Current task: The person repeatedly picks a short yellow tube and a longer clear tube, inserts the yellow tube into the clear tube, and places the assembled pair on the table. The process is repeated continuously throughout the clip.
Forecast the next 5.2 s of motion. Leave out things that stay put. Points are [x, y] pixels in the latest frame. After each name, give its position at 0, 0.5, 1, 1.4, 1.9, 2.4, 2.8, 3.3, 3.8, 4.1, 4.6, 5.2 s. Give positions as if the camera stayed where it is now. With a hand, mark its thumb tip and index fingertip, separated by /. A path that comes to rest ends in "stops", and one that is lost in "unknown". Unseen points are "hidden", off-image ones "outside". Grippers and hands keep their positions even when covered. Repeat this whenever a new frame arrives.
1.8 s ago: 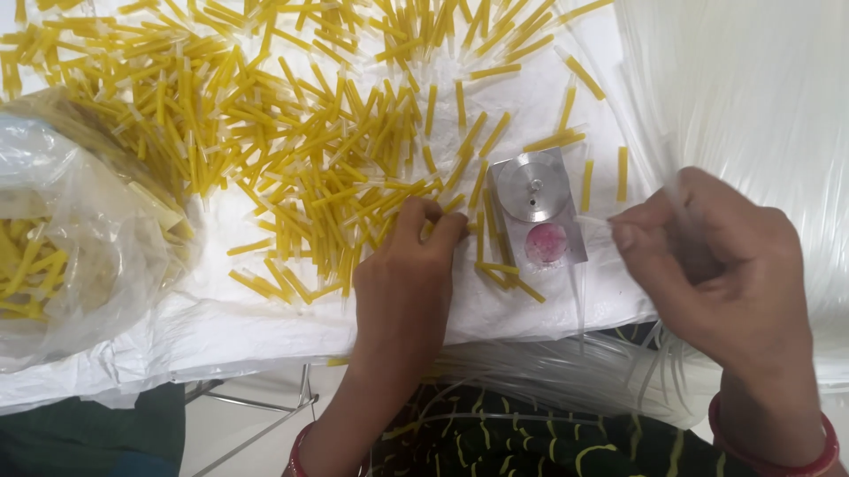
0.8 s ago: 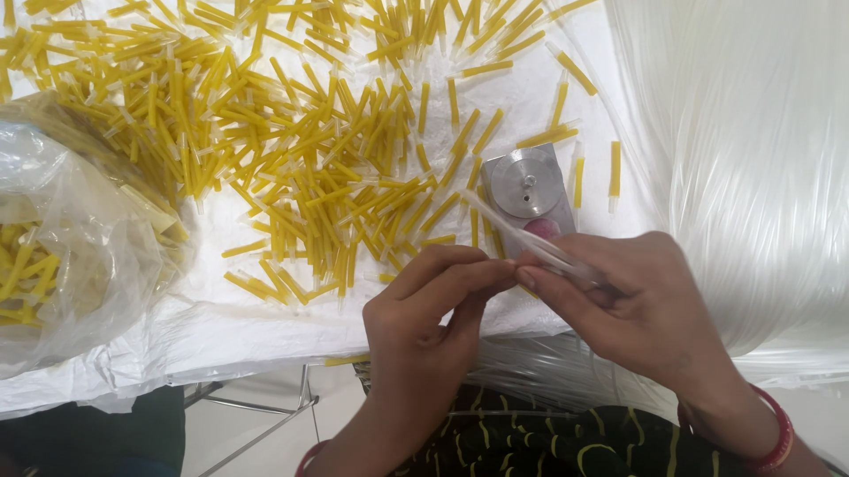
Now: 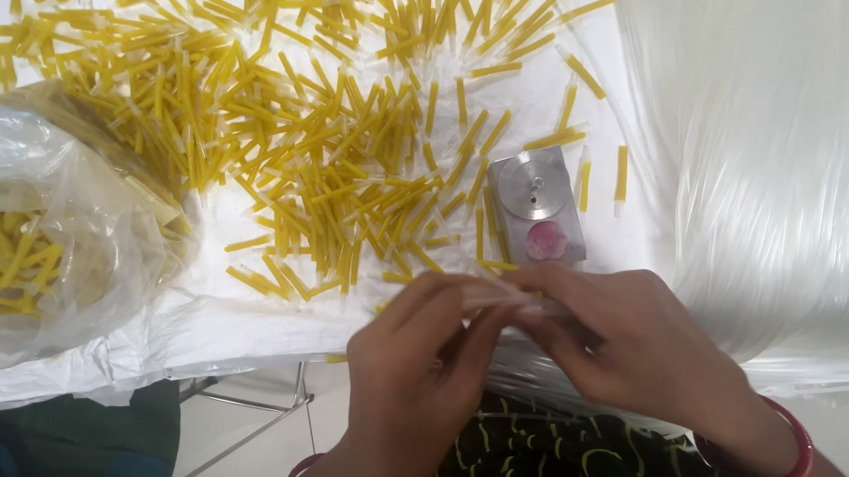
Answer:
short yellow tube: hidden hidden hidden hidden hidden [533, 255] [510, 257] [522, 268] [532, 271] [539, 272] hidden hidden
long clear tube: hidden hidden hidden hidden hidden hidden [567, 252] [549, 268] [538, 270] [548, 271] [521, 320] hidden
left hand: [510, 310]/[502, 290] [520, 308]/[497, 258] [521, 277]/[523, 270] [514, 313]/[512, 307] [448, 223]/[443, 220] [514, 263]/[519, 253] [502, 267]/[495, 250] [515, 280]/[520, 261] [512, 281]/[521, 263] [510, 283]/[526, 265] [510, 386]/[499, 312] [424, 235]/[425, 227]
right hand: [522, 321]/[509, 281] [580, 274]/[561, 278] [538, 309]/[541, 275] [654, 239]/[600, 226] [635, 248]/[640, 190] [578, 295]/[541, 278] [581, 251]/[593, 245] [567, 276]/[563, 250] [548, 281]/[545, 263] [563, 273]/[545, 276] [579, 330]/[530, 291] [568, 248]/[568, 224]

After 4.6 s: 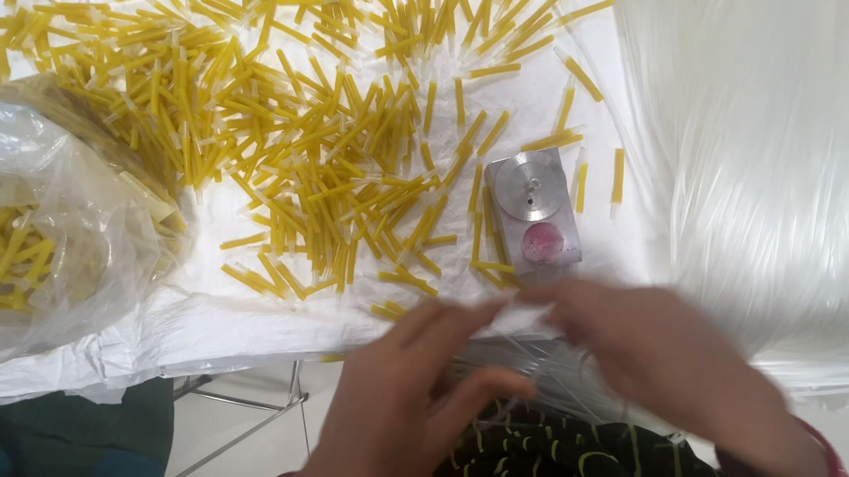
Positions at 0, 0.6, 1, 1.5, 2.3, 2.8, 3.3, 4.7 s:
short yellow tube: hidden [406, 231] [516, 262] hidden hidden hidden hidden hidden
short yellow tube: hidden hidden hidden hidden hidden [440, 216] [515, 254] hidden
long clear tube: hidden [553, 232] [540, 262] [532, 276] hidden hidden hidden hidden
long clear tube: hidden hidden hidden hidden hidden [587, 243] [537, 258] [530, 298]
left hand: [508, 384]/[498, 310] [424, 231]/[425, 224] [507, 272]/[509, 249] [506, 287]/[518, 268] [512, 368]/[509, 306] [437, 221]/[426, 224] [509, 262]/[509, 244] [507, 309]/[521, 289]
right hand: [578, 329]/[529, 290] [569, 247]/[569, 222] [552, 268]/[555, 237] [545, 290]/[545, 270] [627, 315]/[608, 181] [613, 258]/[614, 240] [562, 270]/[562, 236] [543, 298]/[536, 285]

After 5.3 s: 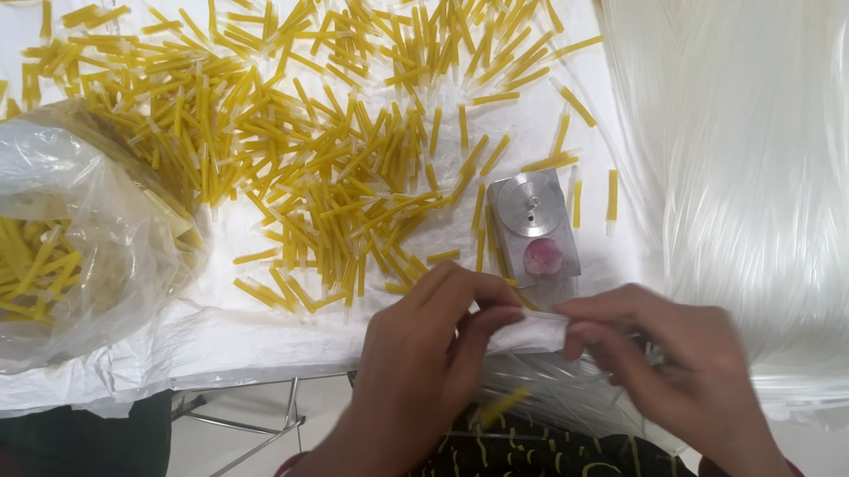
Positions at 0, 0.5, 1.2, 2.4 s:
short yellow tube: [501, 405] [536, 327] [536, 327] hidden
short yellow tube: hidden hidden [536, 275] [521, 367]
long clear tube: hidden [575, 258] [549, 279] [573, 365]
left hand: [508, 311]/[503, 302] [459, 182]/[446, 187] [531, 285]/[528, 268] [431, 357]/[435, 343]
right hand: [566, 347]/[550, 311] [592, 267]/[598, 250] [564, 284]/[566, 258] [568, 352]/[559, 283]

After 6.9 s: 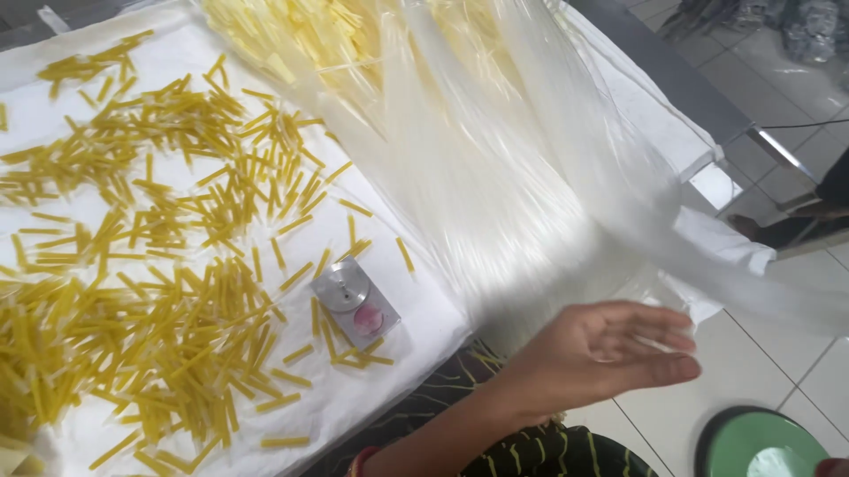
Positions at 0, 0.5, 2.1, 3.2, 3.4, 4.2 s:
bundle of long clear tubes: hidden [448, 319] [388, 387] [356, 383] [384, 370] [367, 358]
left hand: [682, 373]/[676, 332] [496, 343]/[465, 277] [383, 345]/[400, 382] [426, 409]/[415, 406] [450, 396]/[435, 389] [426, 362]/[421, 373]

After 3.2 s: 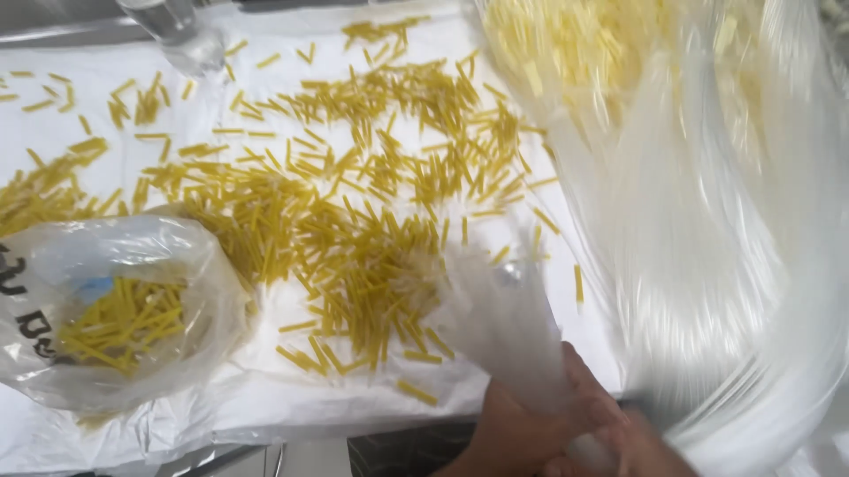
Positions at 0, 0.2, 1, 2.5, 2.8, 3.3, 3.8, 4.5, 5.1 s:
bundle of long clear tubes: [528, 358] [556, 360] [539, 342] [521, 329] [527, 340] [540, 355] [545, 371] [541, 365] [549, 401]
left hand: [605, 409]/[586, 403] [621, 412]/[600, 399] [602, 372]/[586, 380] [544, 309]/[560, 332] [551, 371]/[571, 357] [589, 379]/[594, 394] [612, 392]/[610, 391] [594, 369]/[584, 381] [601, 396]/[593, 371]

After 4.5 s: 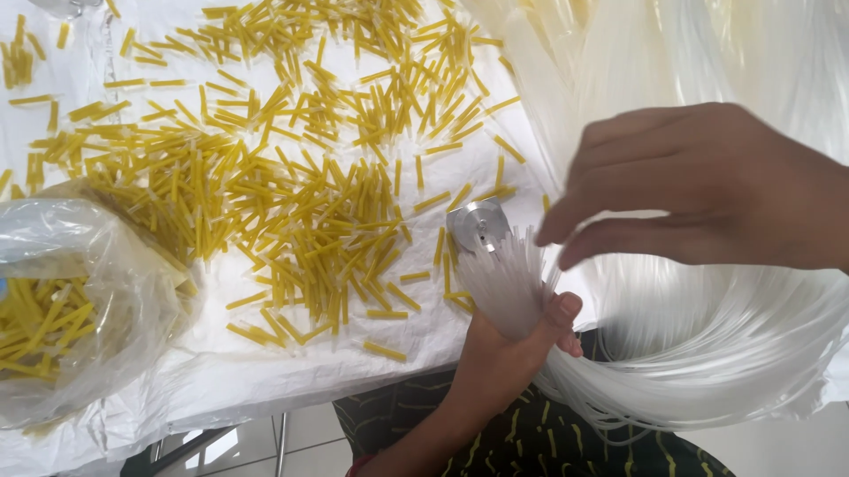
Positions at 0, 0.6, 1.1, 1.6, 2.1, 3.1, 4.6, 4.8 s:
long clear tube: hidden hidden hidden hidden hidden [496, 367] [517, 345] [511, 354]
bundle of long clear tubes: [517, 302] [528, 338] [487, 297] [478, 292] [480, 402] [585, 345] [600, 347] [594, 356]
left hand: [572, 299]/[563, 312] [580, 326]/[572, 301] [516, 274]/[538, 294] [515, 286]/[520, 309] [568, 384]/[564, 386] [514, 364]/[503, 344] [485, 334]/[478, 317] [484, 336]/[478, 322]
right hand: [579, 273]/[563, 250] [533, 372]/[430, 291] [570, 443]/[523, 372] [552, 387]/[540, 362] [614, 385]/[557, 241] [540, 384]/[535, 386] [534, 354]/[531, 338] [529, 363]/[526, 357]

